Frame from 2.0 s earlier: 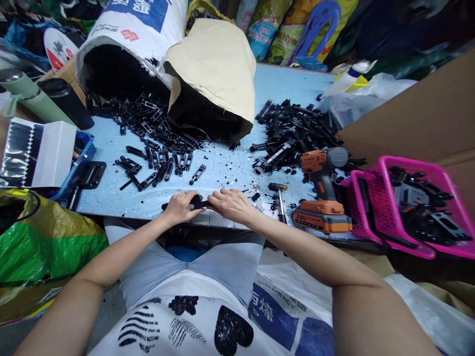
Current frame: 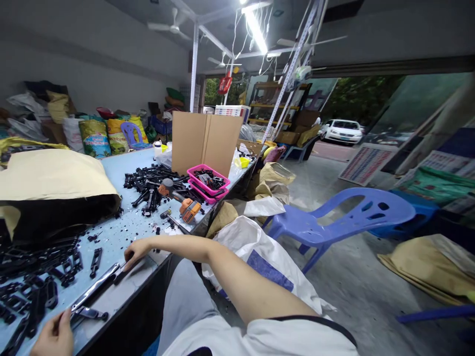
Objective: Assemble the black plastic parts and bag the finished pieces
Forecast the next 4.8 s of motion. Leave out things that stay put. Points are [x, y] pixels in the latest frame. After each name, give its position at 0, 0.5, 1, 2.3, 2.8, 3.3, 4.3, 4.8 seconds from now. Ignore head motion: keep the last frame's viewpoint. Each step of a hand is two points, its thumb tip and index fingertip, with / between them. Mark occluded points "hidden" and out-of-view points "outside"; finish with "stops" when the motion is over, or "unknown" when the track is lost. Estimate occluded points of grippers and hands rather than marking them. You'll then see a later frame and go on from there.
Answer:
black plastic hinged assembly: [96, 288] [98, 286] [98, 286] [100, 288] [98, 289] [103, 296] [116, 279] [109, 289]
left hand: [67, 315]/[77, 304] [67, 308]/[67, 306] [64, 309]/[69, 307] [72, 302]/[69, 311] [76, 294]/[73, 301] [97, 310]/[91, 326] [112, 282]/[105, 287] [95, 286]/[95, 302]
right hand: [124, 271]/[128, 263] [89, 239]/[94, 231] [97, 237]/[96, 234] [117, 264]/[115, 266] [115, 271]/[111, 271] [78, 308]/[59, 309] [131, 270]/[141, 258] [128, 275]/[138, 261]

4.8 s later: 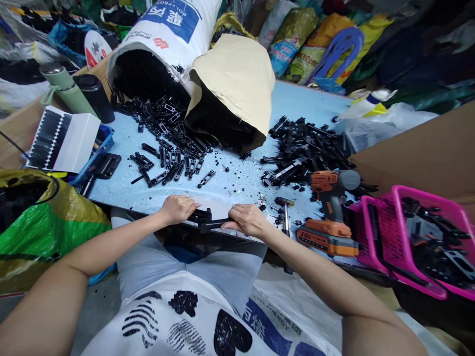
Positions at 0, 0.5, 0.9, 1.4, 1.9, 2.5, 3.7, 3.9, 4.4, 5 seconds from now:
black plastic hinged assembly: [204, 219] [221, 302] [207, 212] [199, 183] stops
black plastic hinged assembly: hidden hidden hidden hidden [232, 190] [209, 205] [203, 201] [202, 206] [194, 206] [195, 209]
short black plastic link: hidden hidden hidden hidden [171, 174] [195, 197] [189, 201] [188, 202] hidden hidden
long black plastic arm: hidden hidden hidden hidden hidden hidden hidden hidden [273, 166] [225, 219]
left hand: [199, 206]/[191, 211] [188, 286]/[213, 271] [218, 223]/[215, 204] [180, 170]/[178, 164] [172, 170]/[173, 168] [197, 199]/[200, 189] [196, 196]/[199, 186] [192, 203]/[190, 189] [194, 208]/[200, 200] [207, 211]/[208, 205]
right hand: [223, 230]/[235, 224] [228, 270]/[207, 245] [215, 167]/[212, 165] [214, 147]/[216, 145] [223, 183]/[216, 176] [207, 194]/[204, 181] [199, 203]/[202, 184] [223, 188]/[224, 177] [277, 168]/[275, 168] [219, 224]/[224, 219]

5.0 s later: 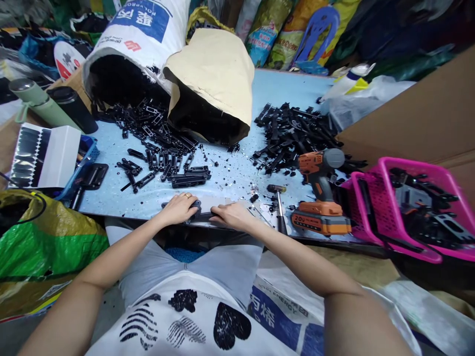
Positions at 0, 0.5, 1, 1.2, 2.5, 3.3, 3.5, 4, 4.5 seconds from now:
long black plastic arm: [215, 213] [213, 213] [210, 212] [209, 208] [215, 203] [215, 201] [215, 201] hidden hidden
left hand: [198, 207]/[199, 201] [203, 224]/[199, 201] [200, 221]/[196, 200] [200, 217]/[196, 199] [215, 161]/[222, 162] [161, 193]/[162, 190] [164, 195]/[167, 191] [167, 201]/[172, 194] [167, 201]/[172, 196]
right hand: [212, 218]/[216, 213] [210, 219]/[216, 215] [209, 216]/[215, 211] [209, 213]/[215, 208] [213, 208]/[214, 201] [236, 146]/[236, 149] [227, 159]/[227, 160] [202, 192]/[200, 193] [202, 200]/[197, 196]

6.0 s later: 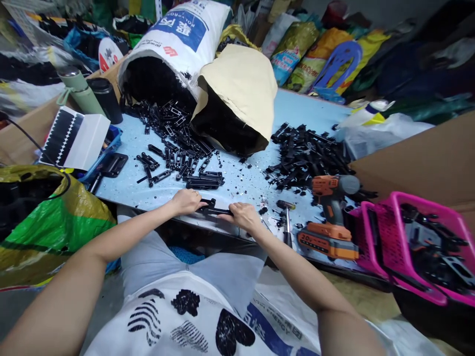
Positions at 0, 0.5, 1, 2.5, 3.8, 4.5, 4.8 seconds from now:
black plastic hinged assembly: [209, 207] [224, 299] [215, 209] [197, 166] stops
black plastic hinged assembly: hidden hidden hidden [217, 189] [204, 199] [205, 205] [199, 208]
left hand: [205, 204]/[198, 200] [205, 256]/[205, 262] [221, 225]/[221, 203] unknown
right hand: [219, 216]/[232, 214] [253, 294]/[243, 268] [227, 179]/[223, 174] [213, 192]/[213, 182] [205, 199]/[201, 183] [279, 157]/[291, 156] [271, 179]/[271, 180]

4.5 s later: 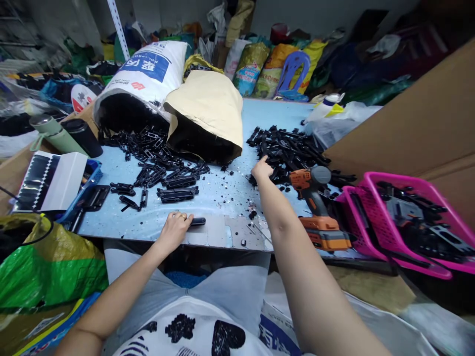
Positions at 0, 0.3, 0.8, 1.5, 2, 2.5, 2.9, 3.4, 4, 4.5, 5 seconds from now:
black plastic hinged assembly: [191, 222] [187, 225] [189, 224] [197, 223] [194, 220] [194, 220] [194, 220] [190, 221] [183, 221] [203, 227] [211, 270]
long black plastic arm: [256, 174] [257, 180] [217, 232] [218, 224] [223, 225] [223, 225] [223, 225] hidden hidden hidden hidden
left hand: [185, 222]/[193, 215] [189, 228]/[193, 219] [198, 229]/[200, 219] [208, 226]/[205, 208] [209, 162]/[211, 158] [227, 173]/[235, 170] [222, 181]/[224, 181] [171, 215]/[170, 210] [172, 225]/[171, 213] [200, 222]/[190, 221] [201, 275]/[213, 247]
right hand: [254, 162]/[264, 159] [249, 184]/[250, 185] [216, 239]/[221, 233] [218, 227]/[223, 221] [225, 213]/[226, 208] [252, 174]/[254, 171] [239, 192]/[236, 187] [206, 214]/[208, 216] [186, 227]/[182, 211] [210, 234]/[224, 230] [182, 240]/[177, 232]

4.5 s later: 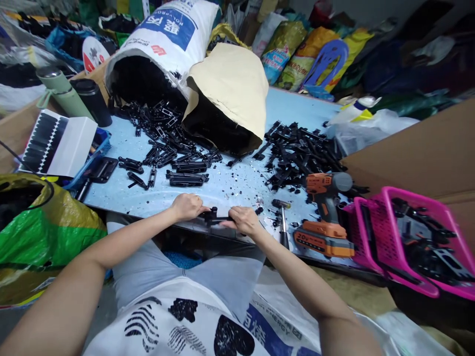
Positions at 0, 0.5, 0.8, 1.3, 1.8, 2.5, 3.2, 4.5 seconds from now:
black plastic hinged assembly: [210, 215] [218, 258] [196, 202] [186, 182] stops
black plastic channel piece: hidden hidden hidden [239, 154] [207, 209] [208, 209] [202, 207] [197, 214]
short black plastic link: hidden hidden hidden hidden [163, 154] [185, 199] [187, 198] hidden
left hand: [209, 210]/[198, 207] [212, 262]/[222, 236] [199, 208]/[203, 197] [168, 157]/[165, 156] [166, 159]/[163, 155] [180, 203]/[186, 193] [186, 202]/[188, 190] [192, 213]/[196, 195]
right hand: [219, 223]/[232, 220] [194, 225]/[187, 216] [222, 158]/[223, 156] [237, 151]/[244, 149] [218, 215]/[214, 202] [250, 221]/[254, 213] [200, 194]/[194, 186] [232, 163]/[232, 163]

